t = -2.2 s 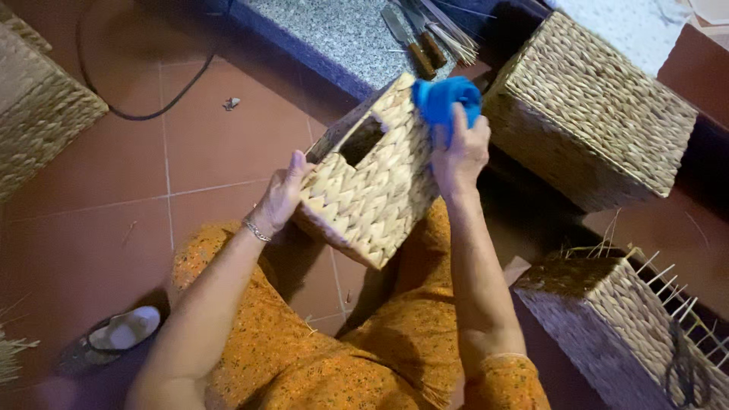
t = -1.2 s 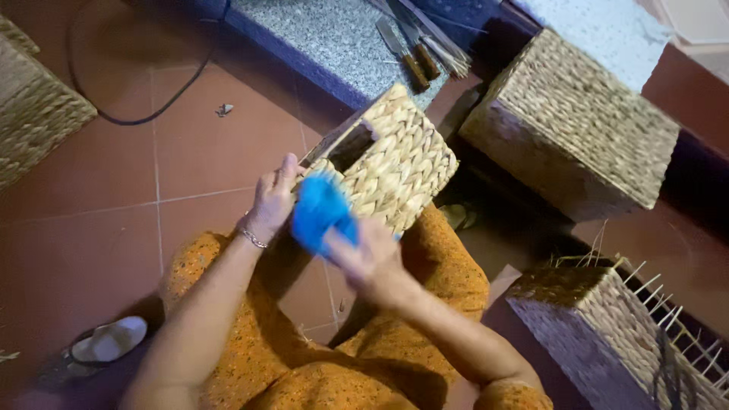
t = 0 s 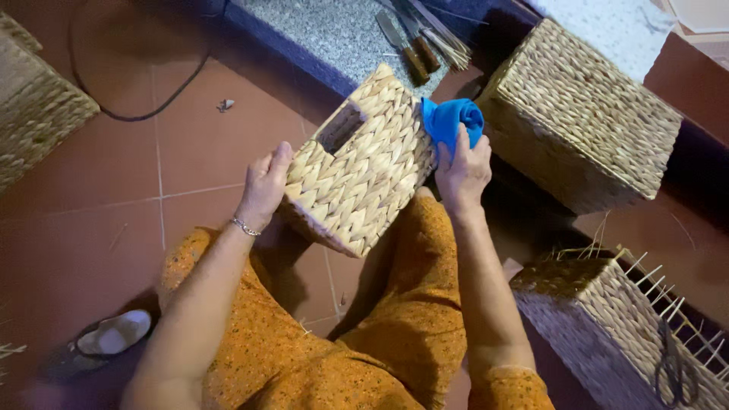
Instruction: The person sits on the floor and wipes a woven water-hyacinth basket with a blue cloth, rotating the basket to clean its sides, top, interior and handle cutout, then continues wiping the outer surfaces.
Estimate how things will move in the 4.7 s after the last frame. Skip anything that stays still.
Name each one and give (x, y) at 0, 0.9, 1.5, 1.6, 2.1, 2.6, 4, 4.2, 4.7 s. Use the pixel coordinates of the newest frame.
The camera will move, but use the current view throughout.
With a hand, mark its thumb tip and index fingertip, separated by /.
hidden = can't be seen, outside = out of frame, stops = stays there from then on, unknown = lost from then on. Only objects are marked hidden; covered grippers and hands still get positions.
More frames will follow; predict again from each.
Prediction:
woven water-hyacinth basket with handle cutouts: (359, 162) (358, 162) (381, 183) (382, 186) (386, 187) (387, 192) (381, 193) (378, 192) (375, 192)
blue cloth: (453, 123) (438, 170) (469, 221) (469, 225) (463, 230) (465, 236) (451, 238) (449, 238) (446, 237)
left hand: (284, 145)/(294, 163) (259, 154)/(306, 167) (333, 210)/(348, 220) (335, 215)/(347, 225) (340, 197)/(352, 191) (351, 199)/(354, 207) (364, 201)/(369, 176) (361, 195)/(367, 169) (361, 179)/(357, 180)
right hand: (441, 142)/(460, 121) (431, 189)/(449, 168) (457, 236)/(465, 218) (458, 242)/(468, 223) (436, 246)/(466, 227) (439, 250)/(467, 233) (423, 252)/(452, 233) (421, 250)/(449, 231) (417, 250)/(446, 231)

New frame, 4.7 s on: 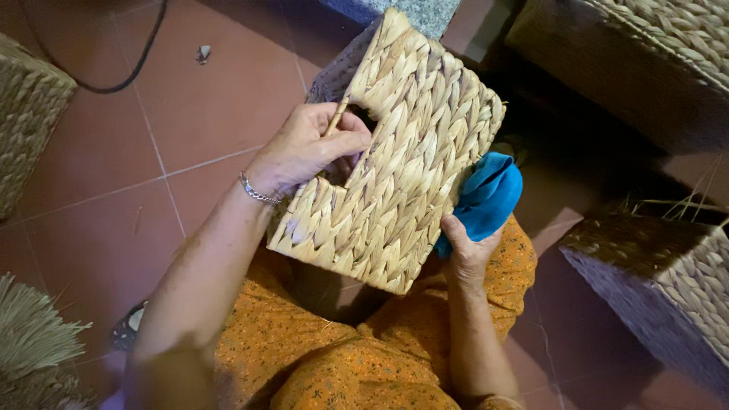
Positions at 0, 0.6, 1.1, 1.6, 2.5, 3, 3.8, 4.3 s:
woven water-hyacinth basket with handle cutouts: (390, 150) (391, 150) (389, 148) (389, 147) (376, 143) (335, 154) (315, 163) (358, 154)
blue cloth: (486, 197) (485, 197) (478, 193) (474, 191) (468, 182) (399, 235) (356, 176) (375, 104)
left hand: (366, 141)/(362, 141) (347, 143)/(338, 114) (345, 169)/(348, 145) (344, 163)/(345, 140) (349, 80)/(355, 94) (246, 145)/(255, 146) (213, 197)/(225, 188) (252, 192)/(263, 193)
right hand: (448, 218)/(487, 188) (446, 218)/(490, 186) (438, 214)/(486, 185) (437, 212)/(482, 182) (431, 200)/(479, 167) (364, 264)/(393, 227) (342, 236)/(356, 207) (391, 124)/(383, 110)

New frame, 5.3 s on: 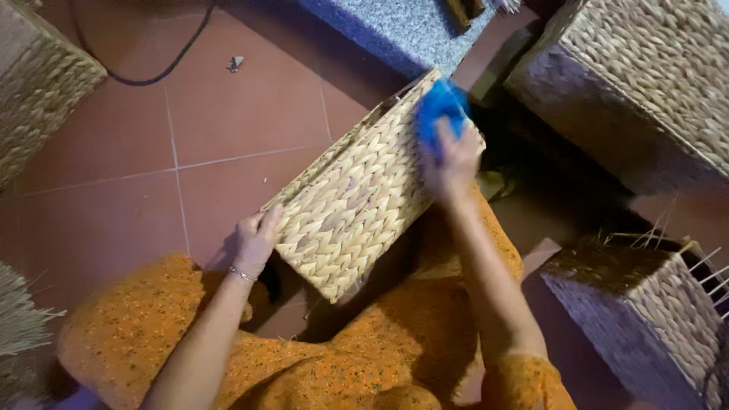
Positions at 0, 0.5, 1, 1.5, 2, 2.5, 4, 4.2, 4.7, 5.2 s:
woven water-hyacinth basket with handle cutouts: (367, 188) (374, 182) (377, 169) (370, 174) (372, 173) (364, 161) (383, 168) (381, 174) stops
blue cloth: (441, 113) (397, 133) (309, 244) (449, 85) (362, 204) (329, 254) (315, 217) (319, 219) (348, 164) (434, 131)
left hand: (278, 208)/(280, 224) (276, 198)/(276, 225) (271, 201)/(275, 226) (285, 206)/(280, 230) (278, 206)/(279, 207) (273, 195)/(268, 216) (271, 204)/(285, 203) (272, 209)/(293, 207) (272, 208)/(305, 214) (296, 209)/(307, 218)
right hand: (423, 145)/(437, 131) (403, 157)/(400, 153) (331, 266)/(315, 261) (446, 110)/(442, 87) (374, 224)/(376, 219) (351, 270)/(328, 272) (337, 243)/(316, 240) (334, 237)/(336, 227) (354, 187)/(363, 175) (435, 154)/(439, 141)

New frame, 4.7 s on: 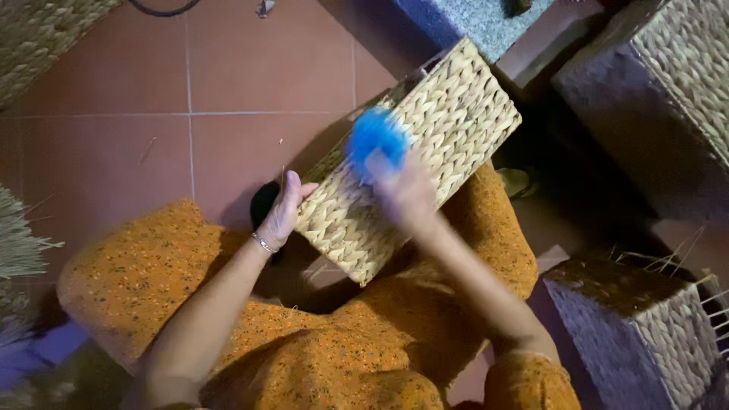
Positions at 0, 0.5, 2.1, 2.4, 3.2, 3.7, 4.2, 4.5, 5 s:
blue cloth: (376, 142) (471, 121) (436, 73) (448, 96) (444, 142) (450, 139) (317, 239) (381, 138) (428, 117)
left hand: (288, 175)/(318, 186) (312, 180)/(321, 190) (310, 188)/(310, 215) (303, 182)/(311, 208) (301, 173)/(310, 191) (305, 174)/(307, 194) (291, 169)/(314, 187) (305, 175)/(321, 185) (311, 184)/(319, 192)
right hand: (379, 167)/(389, 156) (467, 145)/(474, 132) (440, 99)/(446, 93) (444, 118)/(437, 128) (446, 169)/(453, 155) (454, 162)/(458, 153) (346, 239)/(322, 241) (391, 163)/(388, 155) (426, 148)/(423, 130)

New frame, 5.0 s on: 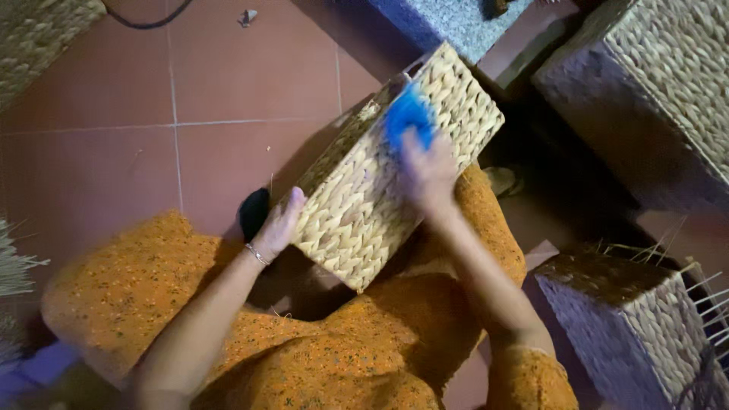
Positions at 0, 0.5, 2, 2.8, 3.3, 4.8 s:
woven water-hyacinth basket with handle cutouts: (390, 167) (388, 157) (365, 164) (388, 127) (369, 143) (399, 124)
blue cloth: (409, 118) (418, 159) (410, 190) (493, 159) (419, 187) (493, 66)
left hand: (297, 190)/(306, 198) (289, 181)/(307, 198) (337, 108)/(331, 134) (301, 101)/(325, 108) (298, 131)/(312, 130) (339, 98)/(349, 112)
right hand: (410, 149)/(405, 131) (427, 178)/(416, 168) (418, 216)/(420, 194) (484, 193)/(505, 160) (423, 217)/(432, 191) (487, 101)/(493, 77)

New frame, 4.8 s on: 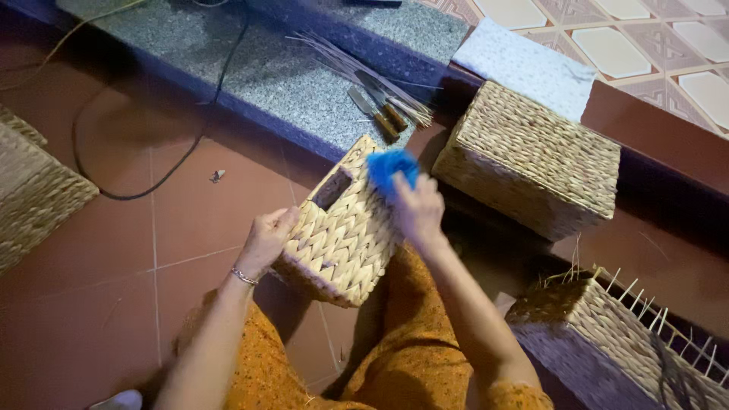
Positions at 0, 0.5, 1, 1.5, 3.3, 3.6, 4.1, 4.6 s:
woven water-hyacinth basket with handle cutouts: (344, 222) (353, 211) (343, 219) (341, 211) (350, 211) (352, 209) (352, 211) (340, 210)
blue cloth: (392, 172) (310, 259) (395, 166) (400, 188) (337, 188) (312, 234) (363, 185) (414, 162)
left hand: (296, 213)/(305, 222) (288, 205)/(298, 222) (289, 201)/(300, 212) (287, 205)/(292, 217) (285, 211)/(294, 234) (286, 213)/(303, 223) (291, 213)/(307, 219) (282, 207)/(295, 217)
right hand: (397, 193)/(394, 178) (332, 280)/(318, 267) (390, 192)/(390, 172) (402, 211)/(402, 194) (350, 213)/(340, 197) (338, 244)/(318, 235) (374, 219)/(371, 190) (406, 186)/(410, 167)

